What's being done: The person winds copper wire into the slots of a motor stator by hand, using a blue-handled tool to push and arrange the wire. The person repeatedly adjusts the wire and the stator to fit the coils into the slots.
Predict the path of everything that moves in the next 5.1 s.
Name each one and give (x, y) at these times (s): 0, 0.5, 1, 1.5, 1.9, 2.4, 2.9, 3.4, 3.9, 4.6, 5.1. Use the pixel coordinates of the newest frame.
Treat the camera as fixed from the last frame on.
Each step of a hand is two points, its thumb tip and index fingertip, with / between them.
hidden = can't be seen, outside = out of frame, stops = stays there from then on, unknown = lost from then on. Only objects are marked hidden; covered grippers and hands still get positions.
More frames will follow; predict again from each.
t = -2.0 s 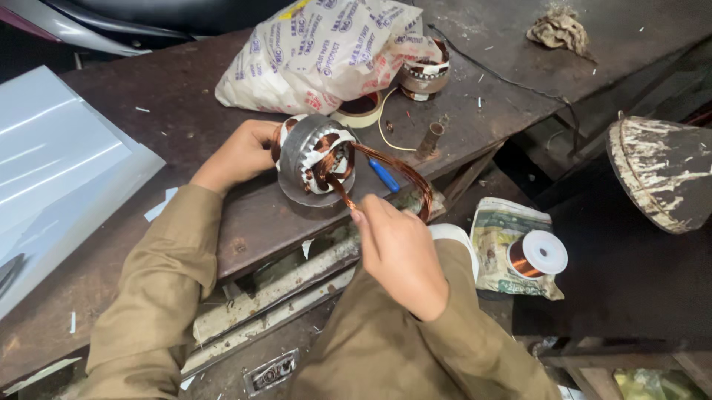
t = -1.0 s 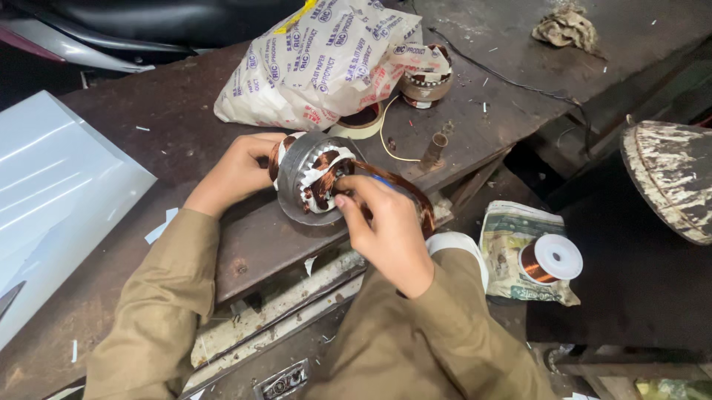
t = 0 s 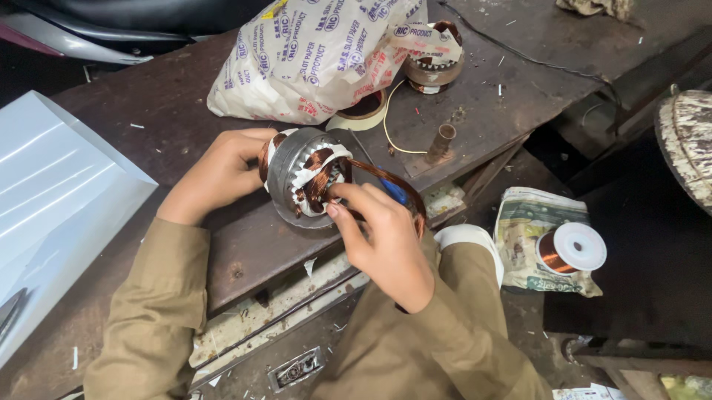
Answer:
left hand: (279, 177)/(284, 163) (269, 174)/(282, 161) (278, 181)/(280, 168) (281, 177)/(289, 161) (277, 179)/(282, 165) (280, 179)/(278, 168) (281, 180)/(279, 172) (278, 179)/(280, 163) (279, 182)/(283, 167) (273, 188)/(288, 177) (289, 189)/(286, 172)

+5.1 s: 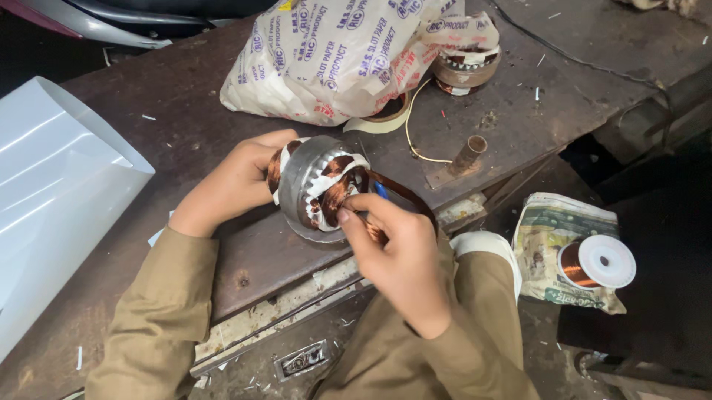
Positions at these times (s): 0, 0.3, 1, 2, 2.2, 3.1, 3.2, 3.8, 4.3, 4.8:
loop of copper wire coil: (404, 208) (403, 205) (404, 214) (400, 214) (413, 212) (411, 225) (410, 225) (419, 221) (418, 214) (420, 213)
left hand: (303, 193)/(300, 174) (282, 183)/(293, 162) (295, 188)/(297, 174) (291, 190)/(300, 169) (284, 187)/(294, 174) (279, 188)/(295, 184) (276, 186)/(294, 180) (274, 180)/(298, 169) (274, 180)/(295, 170) (280, 179)/(297, 169)
right hand: (346, 215)/(346, 209) (346, 215)/(347, 201) (345, 219)/(348, 208) (348, 216)/(348, 209) (353, 211)/(355, 201) (351, 217)/(347, 204) (350, 215)/(348, 203) (356, 229)/(344, 206) (355, 238)/(341, 206) (347, 241)/(337, 206)

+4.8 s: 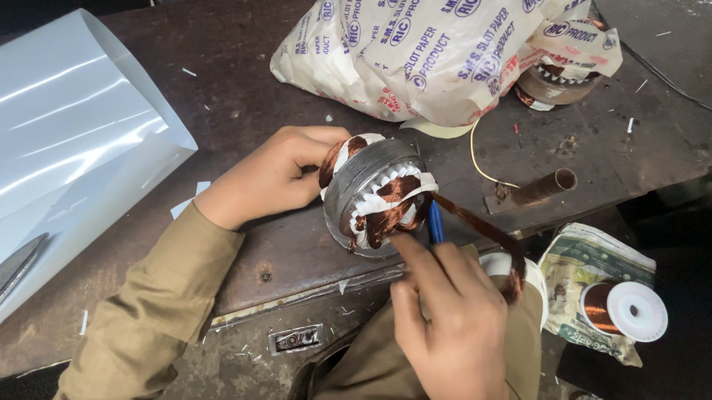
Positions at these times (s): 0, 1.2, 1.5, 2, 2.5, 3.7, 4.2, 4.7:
grey metal motor stator with copper windings: (376, 192) (374, 189) (385, 178) (385, 178) (385, 178) (386, 189) stops
loop of copper wire coil: (476, 242) (442, 221) (465, 207) stops
small strip of slot insulation paper: hidden hidden hidden (205, 309) (334, 393) (406, 242) hidden hidden
left hand: (332, 182)/(356, 174) (314, 168)/(350, 163) (163, 228)/(171, 198) (217, 343)/(207, 311) outside (344, 170)/(346, 109) (344, 164)/(365, 129) (345, 166)/(368, 131)
right hand: (403, 276)/(399, 232) (436, 280)/(437, 245) (574, 341)/(572, 307) (431, 364)/(418, 347) (347, 396)/(345, 376) (422, 243)/(425, 235) (416, 238)/(426, 235) (412, 244)/(419, 243)

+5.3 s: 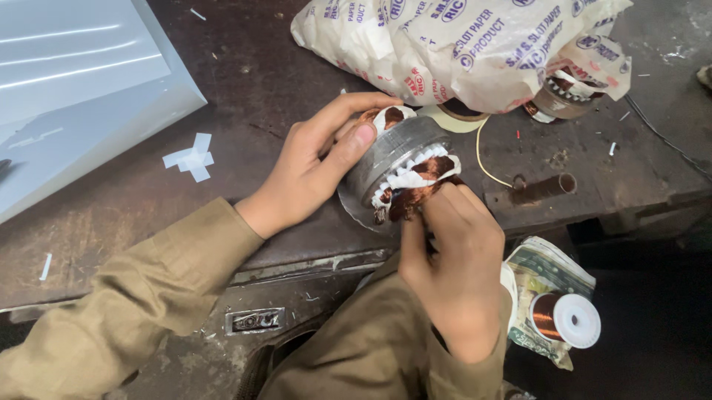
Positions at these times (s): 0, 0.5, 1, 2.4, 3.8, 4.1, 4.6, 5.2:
grey metal motor stator with copper windings: (396, 163) (403, 170) (411, 171) (420, 175) (446, 201) (496, 284) stops
loop of copper wire coil: (453, 203) (453, 203) (435, 218) (482, 234) (536, 331) (526, 349) stops
left hand: (368, 130)/(391, 104) (367, 132)/(391, 110) (370, 135)/(394, 110) (356, 135)/(370, 129) (381, 149)/(390, 145) (336, 159)/(327, 138) unknown
right hand: (410, 212)/(419, 213) (420, 225)/(421, 214) (424, 222)/(426, 211) (435, 257)/(425, 223) (476, 349)/(490, 329) (416, 363)/(423, 352) (397, 320)/(398, 311) (396, 326)/(397, 316)

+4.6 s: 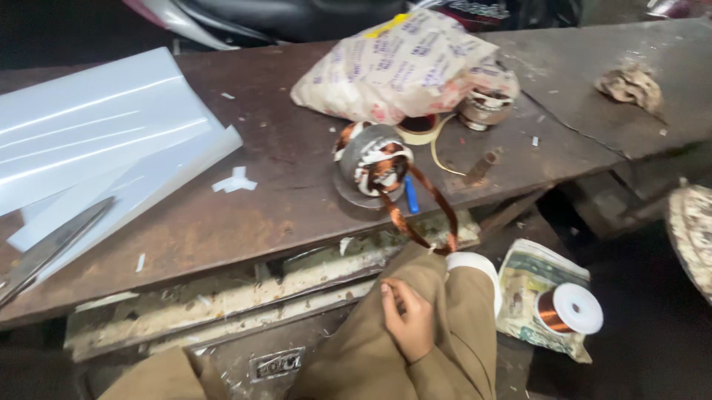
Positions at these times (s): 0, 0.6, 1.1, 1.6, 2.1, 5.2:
grey metal motor stator with copper windings: (373, 159) (373, 159) (373, 159) (373, 159) (366, 166) (400, 175)
loop of copper wire coil: (421, 213) (421, 213) (421, 213) (421, 213) (380, 234) hidden
left hand: (310, 312)/(293, 292) (364, 328)/(339, 291) (339, 214)/(282, 140) (340, 121)/(329, 112) (375, 109)/(362, 119) (371, 188)/(363, 131)
right hand: (384, 288)/(384, 282) (385, 293)/(385, 286) (385, 291)/(384, 286) (386, 290)/(385, 285) (383, 292)/(383, 287) (383, 245)/(379, 240)

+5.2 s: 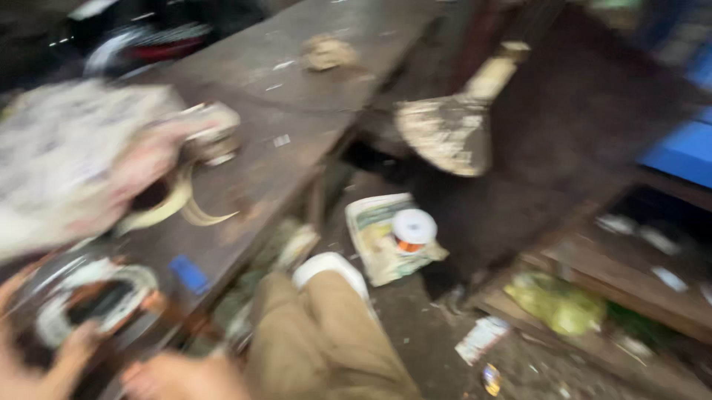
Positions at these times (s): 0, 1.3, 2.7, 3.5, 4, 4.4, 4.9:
grey metal motor stator with copper windings: (89, 306) (37, 312) (48, 305) (53, 301) (43, 315) (63, 304) (44, 315)
loop of copper wire coil: hidden (175, 356) (183, 344) (175, 347) (181, 341) (188, 333) (193, 332)
left hand: (101, 318)/(22, 270) (63, 349)/outside (76, 352)/(32, 311) (77, 342)/(24, 316) (78, 350)/(29, 325) (80, 344)/(24, 323) (73, 346)/(9, 325)
right hand: (170, 364)/(162, 362) (92, 316)/(69, 261) (100, 317)/(37, 250) (110, 318)/(44, 267) (97, 308)/(73, 236) outside/(147, 393) outside/(201, 399)

